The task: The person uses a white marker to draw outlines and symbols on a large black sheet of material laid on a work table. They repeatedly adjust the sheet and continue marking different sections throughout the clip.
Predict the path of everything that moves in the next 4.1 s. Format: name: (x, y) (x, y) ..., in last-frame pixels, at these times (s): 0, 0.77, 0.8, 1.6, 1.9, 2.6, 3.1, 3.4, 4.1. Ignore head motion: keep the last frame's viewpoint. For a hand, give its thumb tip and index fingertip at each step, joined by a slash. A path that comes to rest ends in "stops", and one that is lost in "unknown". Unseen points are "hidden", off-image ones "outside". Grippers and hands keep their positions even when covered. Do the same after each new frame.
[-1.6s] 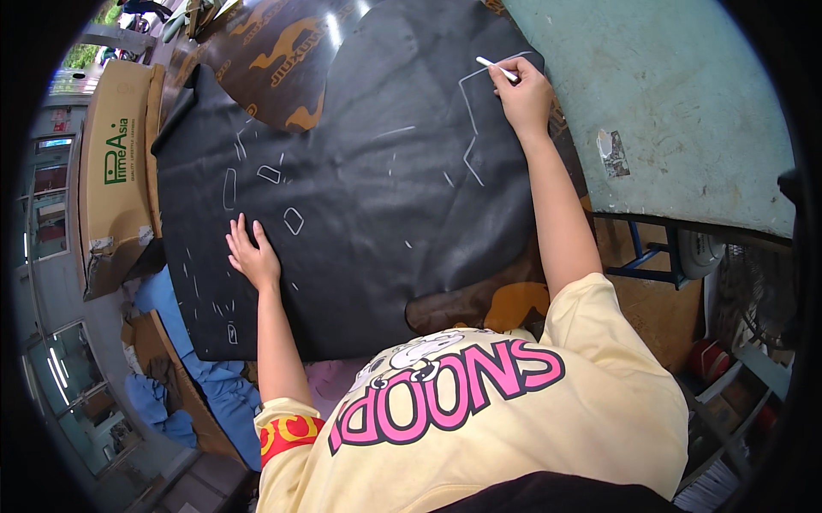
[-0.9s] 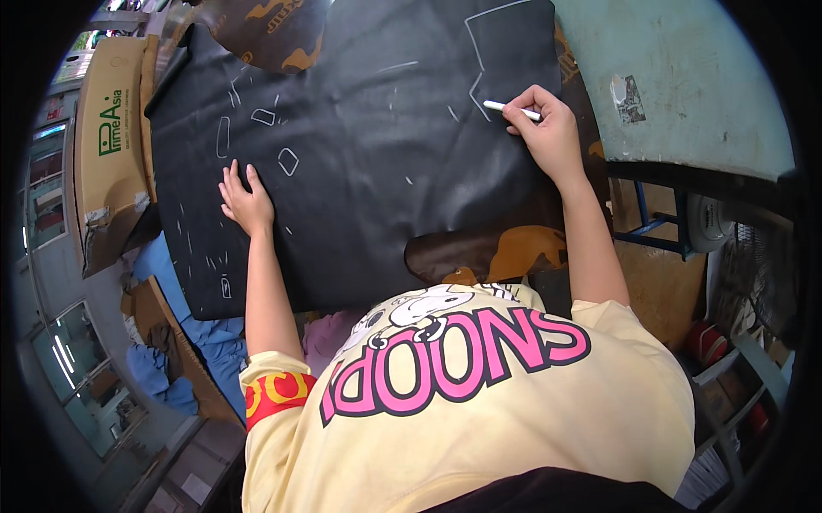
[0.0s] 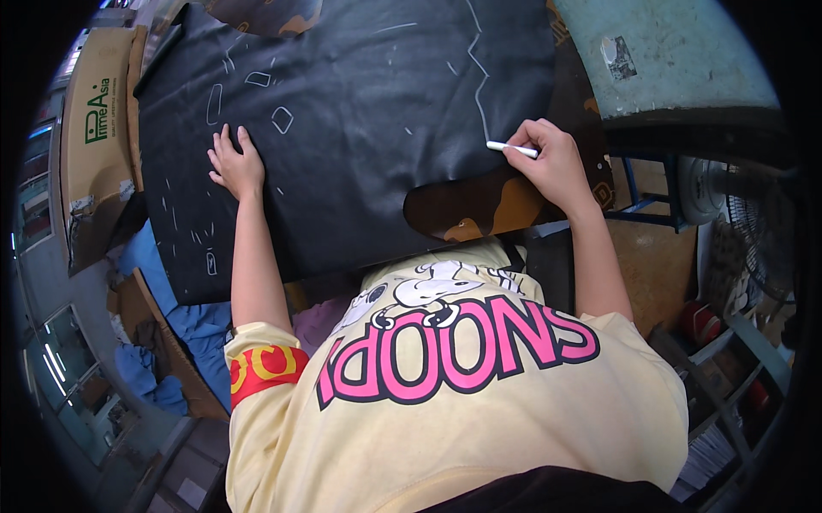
white marker: (511, 149) (503, 84) (501, 81) (524, 81) (530, 86) (412, 43) (386, 28) (378, 29) outside
large black leather sheet: (347, 105) (347, 105) (347, 105) (345, 154) stops
right hand: (509, 152)/(518, 150) (496, 82)/(506, 84) (495, 81)/(505, 83) (522, 77)/(522, 79) (526, 82)/(525, 80) (402, 42)/(407, 39) (379, 32)/(381, 31) (372, 25)/(375, 23) outside

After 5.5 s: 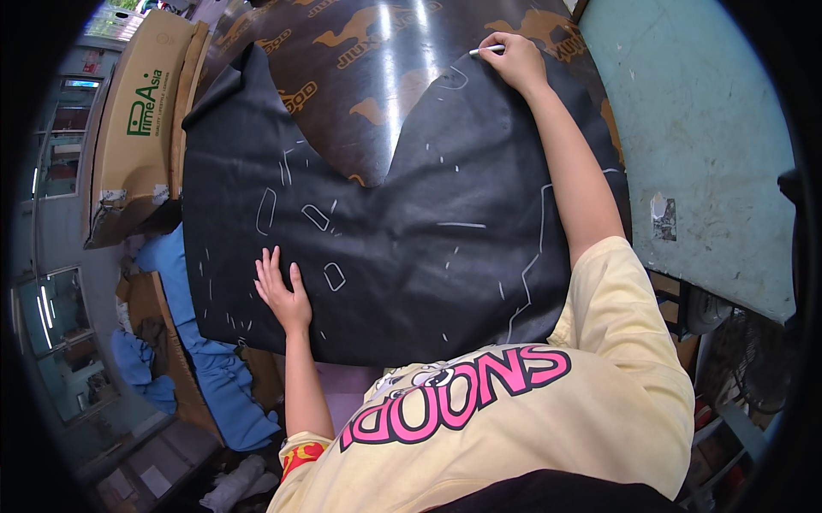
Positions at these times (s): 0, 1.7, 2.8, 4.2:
white marker: (487, 50) (524, 109) (504, 142) (553, 62)
right hand: (480, 53)/(483, 50) (518, 114)/(521, 112) (500, 144)/(506, 140) (549, 60)/(547, 55)

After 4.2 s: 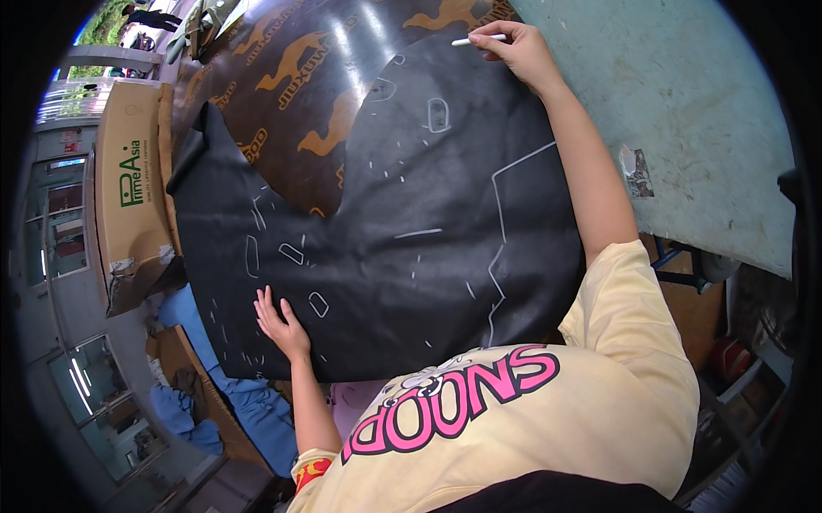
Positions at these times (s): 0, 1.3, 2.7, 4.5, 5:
white marker: (478, 40) (453, 34) (477, 59) (501, 73) (458, 80)
right hand: (473, 38)/(471, 34) (451, 37)/(452, 32) (475, 60)/(477, 54) (494, 73)/(497, 70) (457, 86)/(458, 80)

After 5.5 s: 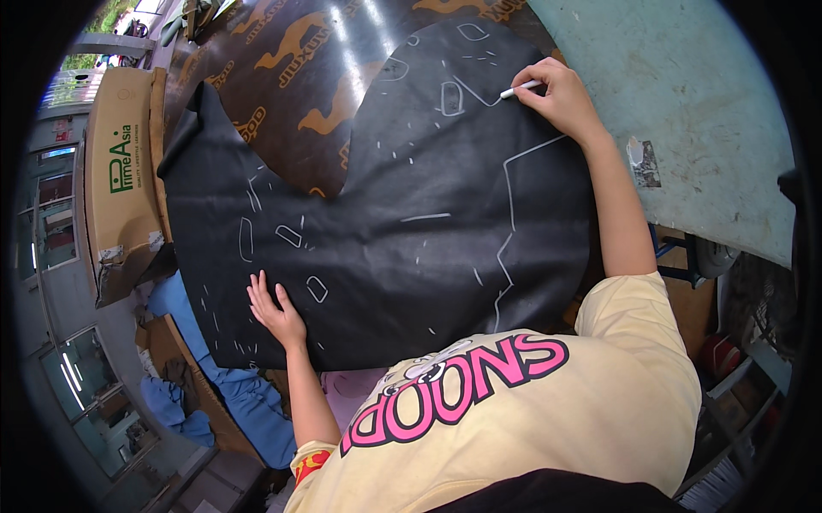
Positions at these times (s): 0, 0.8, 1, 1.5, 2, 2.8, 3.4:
white marker: (521, 88) (519, 88) (492, 78) (516, 91) (492, 117) (509, 71) (533, 64)
right hand: (517, 92)/(516, 87) (513, 89)/(514, 83) (493, 83)/(493, 78) (512, 92)/(511, 90) (492, 120)/(491, 111) (506, 73)/(512, 71) (531, 65)/(535, 65)

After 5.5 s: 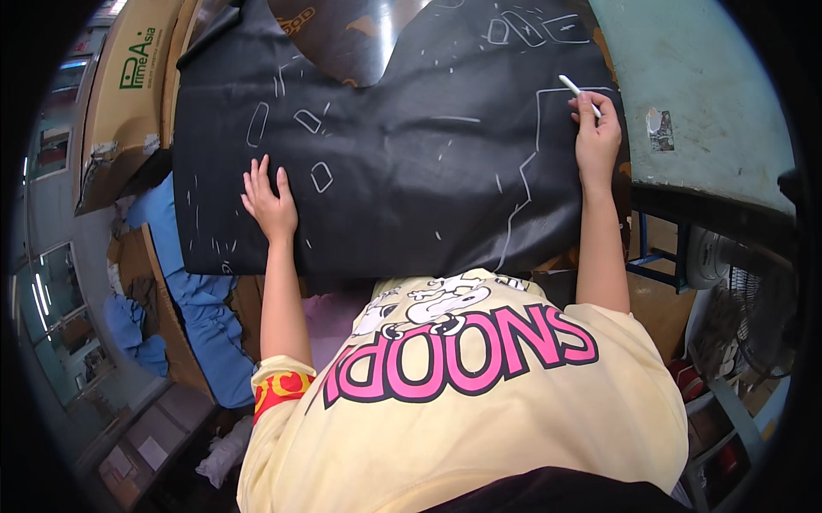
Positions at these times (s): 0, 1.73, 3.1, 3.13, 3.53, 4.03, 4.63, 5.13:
white marker: (581, 96) (445, 111) (424, 108) (424, 107) (432, 96) (301, 190) (317, 175) (302, 194)
large black leather sheet: (384, 167) (419, 188) (384, 199) (380, 200) (340, 207) (342, 196) (279, 215) (279, 217)
left hand: (283, 172)/(266, 157) (394, 112)/(405, 99) (252, 153)/(239, 145) (250, 154)/(239, 145) (215, 175)/(207, 164) (217, 177)/(207, 167) (209, 187)/(209, 172) (200, 196)/(208, 177)
right hand: (583, 95)/(577, 99) (440, 110)/(442, 114) (420, 106)/(427, 112) (424, 106)/(430, 112) (430, 95)/(437, 99) (301, 193)/(304, 184) (316, 168)/(319, 172) (301, 193)/(306, 193)

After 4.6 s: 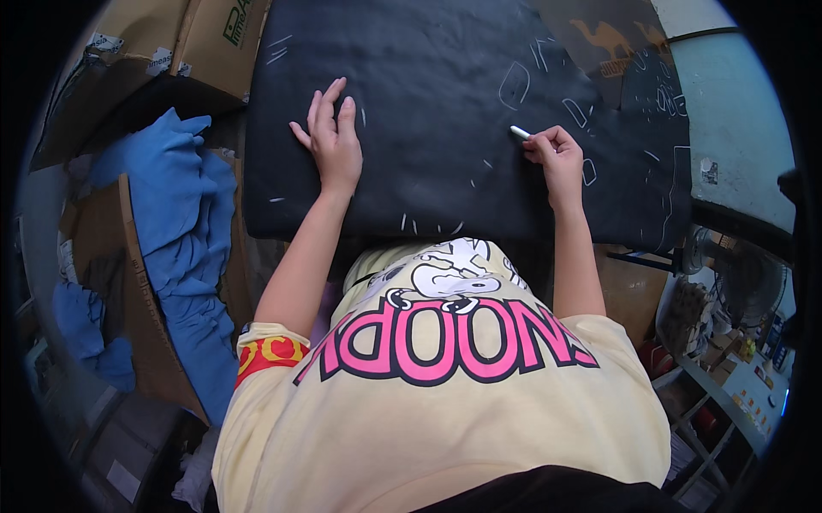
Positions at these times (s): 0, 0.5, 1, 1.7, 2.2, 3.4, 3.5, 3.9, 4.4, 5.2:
white marker: (529, 139) (515, 153) (468, 44) (480, 21) (483, 3) outside outside outside outside outside
large black leather sheet: (614, 174) (610, 177) (612, 172) (600, 126) (583, 113) (580, 107) stops
left hand: (351, 103)/(345, 84) (333, 111)/(343, 90) (350, 72)/(355, 57) outside/(281, 2) outside/(284, 2) stops
right hand: (533, 132)/(531, 137) (519, 151)/(517, 153) (467, 44)/(467, 43) (474, 18)/(476, 23) outside/(480, 6) outside outside outside outside outside

